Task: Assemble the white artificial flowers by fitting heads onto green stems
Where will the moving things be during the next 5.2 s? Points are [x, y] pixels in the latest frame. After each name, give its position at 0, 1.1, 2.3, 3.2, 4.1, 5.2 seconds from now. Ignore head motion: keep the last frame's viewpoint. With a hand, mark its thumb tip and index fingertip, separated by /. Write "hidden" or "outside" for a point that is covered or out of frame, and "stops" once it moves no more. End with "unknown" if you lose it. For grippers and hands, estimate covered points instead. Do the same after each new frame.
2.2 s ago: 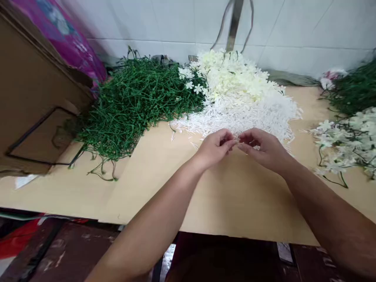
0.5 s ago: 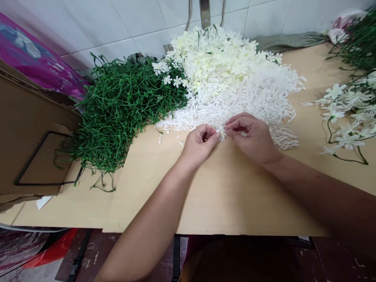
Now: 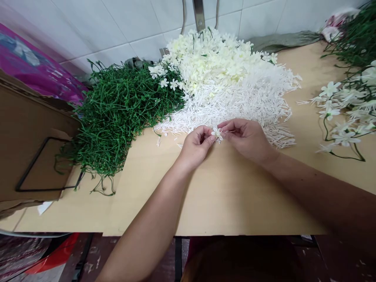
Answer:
white flower head: [217, 134] [221, 132] [219, 132] [220, 134] [219, 135] [217, 142]
left hand: [219, 137]/[212, 137] [221, 135]/[217, 133] [225, 133]/[217, 138] [227, 137]/[219, 141] [221, 138]/[216, 139] [167, 93]/[172, 99]
right hand: [221, 135]/[223, 136] [220, 130]/[227, 129] [224, 133]/[226, 135] [220, 137]/[225, 137] [217, 140]/[221, 137] [216, 143]/[220, 143]

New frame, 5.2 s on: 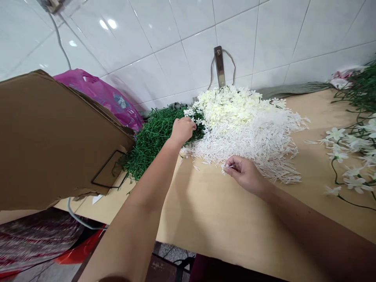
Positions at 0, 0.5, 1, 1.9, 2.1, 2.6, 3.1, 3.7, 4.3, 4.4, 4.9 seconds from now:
white flower head: [224, 168] [224, 168] [223, 169] [228, 160] [227, 161] [229, 162] [227, 160] [227, 162] stops
green forked stem: hidden hidden [158, 103] [219, 169] [218, 170] [216, 176] [217, 176] [215, 179] stops
left hand: [193, 127]/[196, 131] [193, 135]/[197, 138] [163, 95]/[163, 96] [228, 163]/[226, 168] [229, 164]/[226, 169] [229, 163]/[226, 168] [227, 158]/[226, 162] [228, 161]/[224, 163] [231, 163]/[223, 166] [230, 164]/[223, 167] [228, 163]/[224, 163]
right hand: [223, 169]/[227, 169] [223, 169]/[228, 169] [222, 171]/[226, 171] [229, 162]/[234, 161] [227, 163]/[233, 163] [226, 165]/[232, 163] [224, 163]/[232, 164] [220, 164]/[230, 165] [220, 169]/[230, 167] stops

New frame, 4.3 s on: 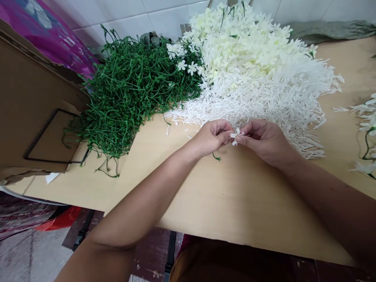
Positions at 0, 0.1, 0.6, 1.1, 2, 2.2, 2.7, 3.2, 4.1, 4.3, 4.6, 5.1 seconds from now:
white flower head: [236, 136] [235, 136] [237, 136] [235, 139] [240, 133] [240, 133] [239, 135] [237, 141] [244, 132] [242, 134] [257, 152] [261, 156]
green forked stem: [214, 154] [214, 154] [216, 153] [215, 155] [218, 155] [220, 154] [220, 154] [219, 160] [220, 153] [222, 156] [240, 178] [241, 181]
left hand: [243, 134]/[232, 137] [242, 135]/[232, 139] [238, 133]/[232, 134] [237, 136]/[232, 137] [242, 130]/[234, 142] [242, 129]/[235, 141] [243, 131]/[235, 141] [245, 139]/[234, 149] [246, 132]/[234, 145] [248, 133]/[234, 145] [236, 125]/[239, 138] [236, 133]/[237, 144]
right hand: [230, 142]/[242, 139] [230, 142]/[242, 138] [232, 140]/[242, 137] [231, 143]/[242, 139] [238, 135]/[243, 135] [236, 138]/[242, 135] [236, 138]/[243, 136] [233, 148]/[244, 141] [245, 128]/[249, 132] [241, 135]/[243, 135] [244, 150]/[261, 152] unknown

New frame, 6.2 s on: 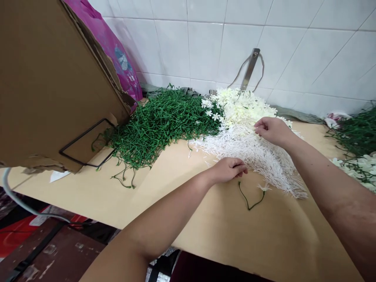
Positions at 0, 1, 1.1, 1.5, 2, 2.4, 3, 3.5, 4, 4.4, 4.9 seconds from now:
white flower head: [257, 128] [245, 160] [245, 162] [243, 161] [244, 160] [243, 160] [243, 164] [244, 163] stops
left hand: [247, 168]/[246, 175] [248, 155]/[244, 165] [250, 156]/[244, 165] [248, 161]/[243, 158] [249, 162]/[241, 159] [248, 159]/[240, 159] [246, 161]/[240, 161] [245, 161]/[241, 161] [249, 159]/[243, 161] [248, 157]/[246, 158] [250, 160]/[244, 161]
right hand: [256, 130]/[255, 129] [249, 159]/[247, 160] [248, 162]/[245, 163] [250, 161]/[248, 161] [252, 157]/[254, 159] [257, 154]/[261, 156] [257, 154]/[258, 157] [251, 160]/[249, 162] [249, 162]/[248, 165] [247, 162]/[249, 163] [248, 160]/[251, 161]

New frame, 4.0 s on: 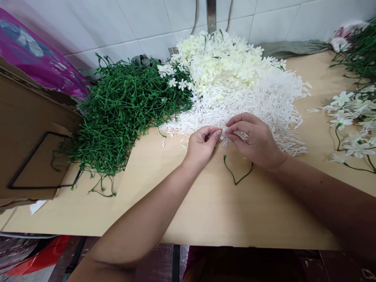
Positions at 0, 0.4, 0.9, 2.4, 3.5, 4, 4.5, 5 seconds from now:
white flower head: [252, 158] [252, 158] [252, 158] [223, 167] [209, 161] [210, 161] [217, 152] [229, 159]
green forked stem: [236, 183] [236, 183] [236, 183] [210, 168] [208, 152] [210, 151] [208, 158] [211, 161]
left hand: [227, 130]/[222, 134] [224, 128]/[224, 129] [228, 132]/[222, 133] [222, 148]/[220, 146] [224, 143]/[218, 144] [224, 144]/[218, 147] [230, 138]/[220, 145] [227, 139]/[221, 147]
right hand: [229, 133]/[228, 137] [226, 134]/[229, 135] [224, 132]/[232, 132] [227, 140]/[230, 141] [222, 143]/[229, 144] [221, 145]/[229, 145] [219, 141]/[227, 140] [221, 139]/[228, 138]

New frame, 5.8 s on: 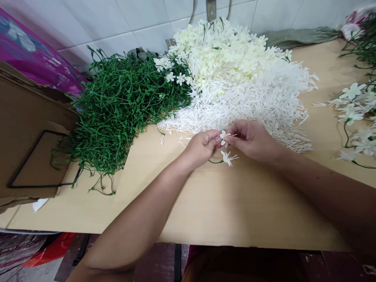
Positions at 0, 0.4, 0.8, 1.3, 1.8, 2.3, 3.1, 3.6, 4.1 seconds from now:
white flower head: [227, 158] [226, 159] [224, 161] [223, 162] [225, 163] [224, 163] [224, 166] [222, 167] [223, 164]
left hand: [222, 140]/[217, 148] [222, 139]/[216, 148] [224, 136]/[221, 145] [223, 133]/[220, 143] [224, 133]/[223, 144] [223, 135]/[222, 144] [222, 135]/[223, 145] [223, 134]/[224, 144] [220, 134]/[219, 144]
right hand: [218, 142]/[229, 141] [216, 142]/[228, 141] [220, 140]/[228, 137] [228, 133]/[227, 134] [227, 131]/[229, 136] [224, 137]/[232, 135] [225, 137]/[234, 137] [228, 135]/[231, 137] [221, 140]/[232, 140]

